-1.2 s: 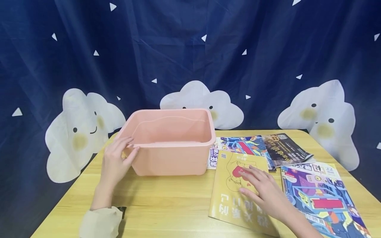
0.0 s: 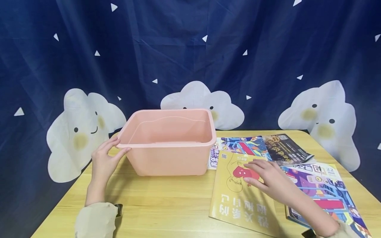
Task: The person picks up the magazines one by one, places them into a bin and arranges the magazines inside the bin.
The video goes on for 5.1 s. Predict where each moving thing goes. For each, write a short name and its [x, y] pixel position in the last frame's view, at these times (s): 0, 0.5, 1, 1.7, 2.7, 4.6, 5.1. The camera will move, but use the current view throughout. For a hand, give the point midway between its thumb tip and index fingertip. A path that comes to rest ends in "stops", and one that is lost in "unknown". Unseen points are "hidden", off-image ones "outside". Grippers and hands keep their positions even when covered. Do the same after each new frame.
yellow magazine with red heart: [242, 188] [242, 188] [242, 188] [243, 185] [251, 197] [273, 144] [260, 131]
right hand: [243, 175] [237, 169] [237, 163] [235, 164] [255, 171] [306, 136] [291, 128]

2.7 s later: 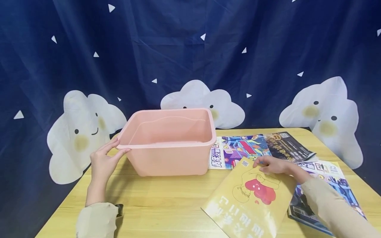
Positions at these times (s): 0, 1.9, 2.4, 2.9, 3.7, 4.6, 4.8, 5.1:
yellow magazine with red heart: [252, 197] [274, 143] [261, 130] [238, 125] [200, 116] [172, 119] [170, 121] [170, 123]
right hand: [256, 170] [308, 134] [293, 126] [271, 120] [234, 108] [202, 107] [200, 108] [198, 111]

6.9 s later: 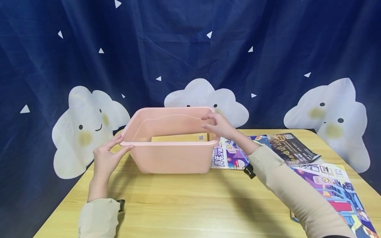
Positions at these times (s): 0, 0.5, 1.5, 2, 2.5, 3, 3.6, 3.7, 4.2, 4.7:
right hand: [201, 122] [212, 128] [239, 140] [248, 146] [255, 149] [261, 151] [268, 152] [268, 154] [266, 155] [267, 152]

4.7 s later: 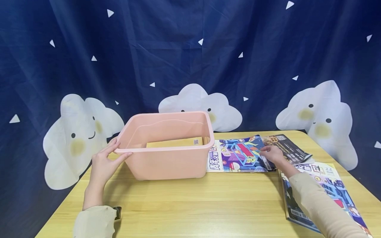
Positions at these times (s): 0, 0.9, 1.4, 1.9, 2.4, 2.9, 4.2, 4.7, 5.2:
colorful blue and purple magazine: [238, 153] [238, 154] [239, 149] [243, 145] [242, 144] [241, 144] hidden [220, 126] [204, 126]
right hand: [261, 153] [265, 151] [267, 146] [269, 142] stops

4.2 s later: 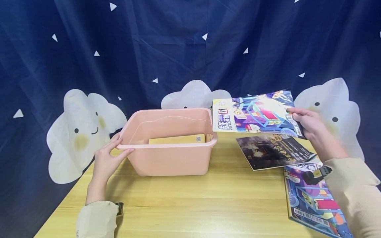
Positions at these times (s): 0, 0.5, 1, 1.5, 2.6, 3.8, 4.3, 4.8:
colorful blue and purple magazine: hidden [233, 113] [214, 114] [197, 117] [172, 121] [177, 141] stops

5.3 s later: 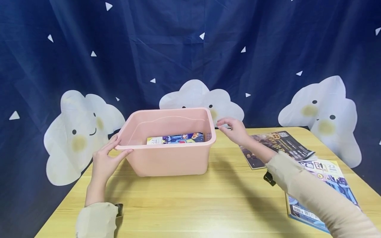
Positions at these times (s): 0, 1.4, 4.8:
right hand: [218, 126] [255, 146] unknown

